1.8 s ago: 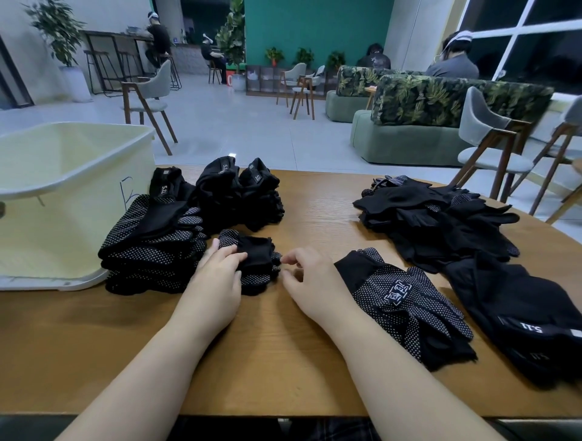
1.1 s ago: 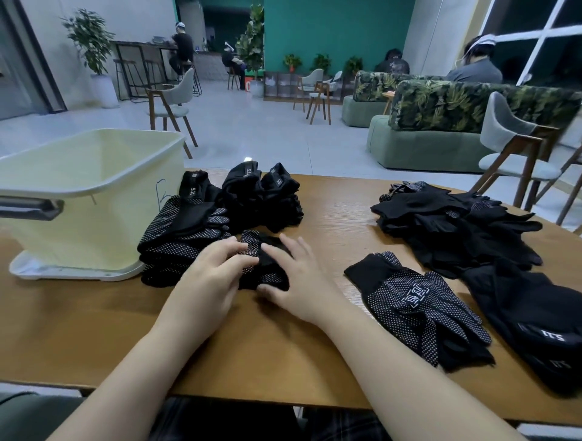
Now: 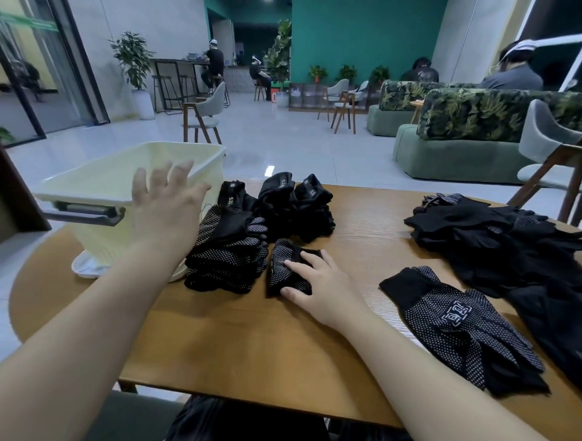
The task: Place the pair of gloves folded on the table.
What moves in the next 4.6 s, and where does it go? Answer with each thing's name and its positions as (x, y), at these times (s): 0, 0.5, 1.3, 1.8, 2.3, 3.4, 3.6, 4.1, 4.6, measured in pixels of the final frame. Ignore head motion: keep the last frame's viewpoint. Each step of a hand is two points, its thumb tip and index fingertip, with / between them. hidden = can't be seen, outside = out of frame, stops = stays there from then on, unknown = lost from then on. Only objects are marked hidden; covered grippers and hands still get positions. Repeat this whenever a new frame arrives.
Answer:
pale yellow plastic bin: (132, 205) (127, 200) (101, 196) (113, 200) stops
tall stack of folded dotted gloves: (227, 250) (227, 250) (227, 250) (226, 255) (227, 254) (215, 245) (200, 244) stops
left hand: (183, 208)/(199, 184) (172, 211)/(197, 189) (149, 207)/(177, 183) (210, 229)/(200, 224) (225, 236)/(205, 225) (207, 218)/(208, 201) (267, 249)/(269, 236) (275, 258)/(291, 246) (290, 268)/(294, 262)
right hand: (281, 286)/(284, 256) (279, 285)/(282, 256) (274, 281)/(277, 254) (277, 279)/(277, 255) (277, 279)/(278, 255) (290, 282)/(283, 250) (300, 279)/(295, 249) (315, 279)/(312, 255) (355, 279)/(349, 258)

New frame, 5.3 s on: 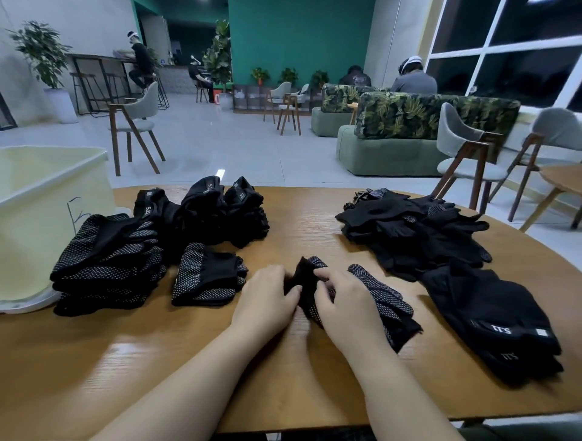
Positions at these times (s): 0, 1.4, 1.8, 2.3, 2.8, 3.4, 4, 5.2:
black dotted glove: (320, 289) (326, 251) (318, 262) (305, 250) (300, 299) (306, 308) stops
black dotted glove: (393, 318) (349, 282) (335, 270) (335, 270) (348, 271) stops
left hand: (298, 281)/(291, 277) (296, 229)/(296, 225) (296, 245)/(300, 242) (292, 279)/(294, 273) (287, 345)/(292, 333) (301, 329)/(310, 299) (303, 322)/(317, 287) (303, 323)/(315, 287)
right hand: (318, 279)/(311, 268) (334, 285)/(347, 271) (331, 269)/(345, 240) (315, 275)/(305, 256) (347, 299)/(356, 275) (381, 255)/(380, 252) (347, 243)/(349, 228) (360, 234)/(361, 220)

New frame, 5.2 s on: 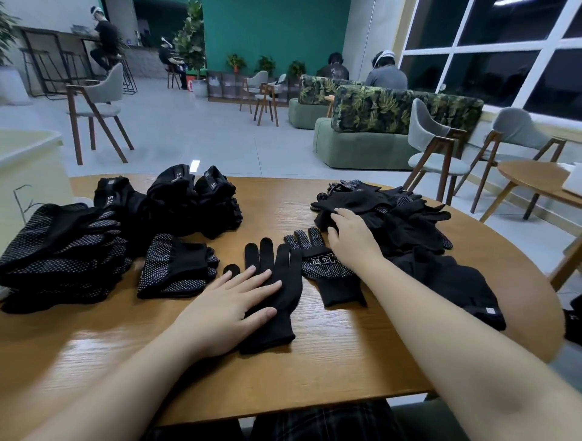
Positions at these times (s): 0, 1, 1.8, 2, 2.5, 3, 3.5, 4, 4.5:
black knit glove: (341, 214) (331, 264) (348, 286) stops
black dotted glove: hidden (371, 222) (383, 223) (371, 227) (310, 197) (285, 215) (349, 266) stops
left hand: (273, 310)/(287, 276) (271, 310)/(281, 279) (271, 310)/(282, 279) (272, 310)/(282, 279) (283, 216)/(289, 176) (266, 224)/(268, 190) (265, 296)/(277, 283) (259, 301)/(269, 300) (258, 301)/(268, 301)
right hand: (331, 224)/(333, 210) (345, 265)/(345, 263) (387, 240)/(395, 221) (380, 239)/(378, 221) (329, 199)/(320, 169) (310, 207)/(290, 187) (354, 227)/(378, 257) (365, 236)/(360, 227) (383, 225)/(393, 210)

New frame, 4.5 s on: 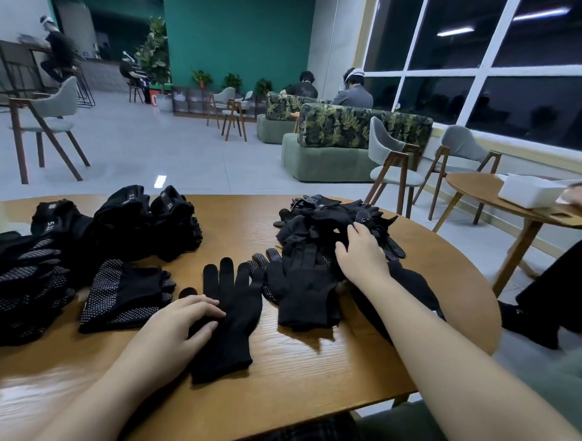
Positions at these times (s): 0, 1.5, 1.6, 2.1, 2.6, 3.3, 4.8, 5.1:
black dotted glove: hidden (363, 226) (363, 226) (355, 224) (331, 203) (206, 245) (321, 264) (321, 264)
left hand: (216, 325)/(226, 324) (229, 336)/(242, 319) (230, 335)/(243, 316) (226, 332)/(243, 314) (244, 314)/(255, 285) (180, 217)/(184, 215) (241, 321)/(255, 322) (237, 320)/(252, 323)
right hand: (340, 239)/(349, 224) (370, 251)/(372, 238) (371, 246)/(365, 233) (373, 223)/(374, 209) (335, 212)/(340, 179) (262, 253)/(250, 238) (363, 246)/(347, 251) (368, 250)/(371, 238)

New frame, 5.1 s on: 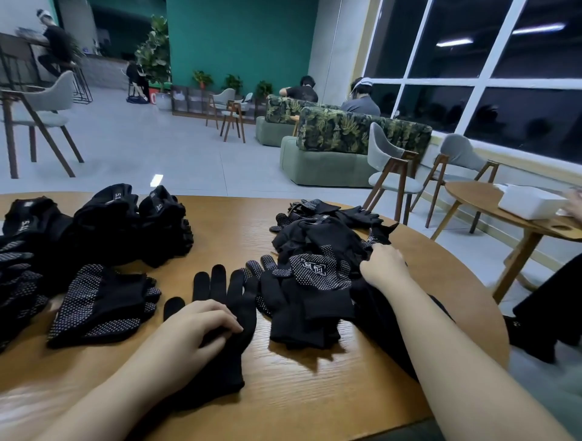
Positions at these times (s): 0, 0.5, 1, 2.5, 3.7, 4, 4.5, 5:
black dotted glove: (380, 236) (382, 241) (405, 204) (175, 317) (169, 249) (169, 255) (183, 344) (183, 351)
left hand: (228, 335)/(243, 340) (228, 338)/(243, 339) (231, 335)/(252, 330) (192, 352)/(189, 306) (190, 236)/(194, 228) (190, 283)/(197, 278) (194, 405)/(198, 399) (197, 415)/(194, 396)
right hand: (369, 260)/(372, 247) (385, 261)/(389, 250) (386, 206)/(397, 190) (225, 313)/(219, 292) (228, 231)/(226, 226) (230, 269)/(231, 267) (223, 378)/(221, 365) (233, 387)/(225, 386)

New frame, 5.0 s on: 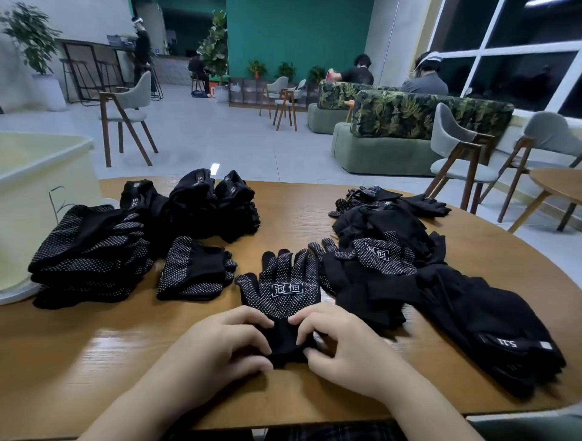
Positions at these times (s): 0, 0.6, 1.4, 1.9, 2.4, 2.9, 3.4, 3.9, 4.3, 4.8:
black dotted glove: (285, 314) (285, 314) (285, 314) (285, 314) (285, 314) (285, 314) (283, 319) (283, 306) (281, 294) (277, 295)
black dotted glove: (285, 302) (284, 310) (280, 309) (280, 311) (281, 309) (283, 313) (285, 314) (283, 300) (281, 288) (277, 290)
left hand: (276, 367)/(271, 352) (264, 352)/(270, 334) (257, 264)/(260, 254) (278, 260)/(280, 251) (266, 262)/(273, 253) (257, 328)/(258, 317) (250, 341)/(271, 328) (263, 323)/(263, 325) (264, 279)/(253, 255) (263, 319)/(271, 288)
right hand: (304, 350)/(297, 348) (299, 284)/(293, 265) (285, 256)/(292, 244) (293, 256)/(286, 253) (290, 260)/(283, 253) (283, 336)/(284, 326) (296, 369)/(286, 352) (300, 293)/(298, 310) (293, 268)/(306, 280) (282, 269)/(278, 246)

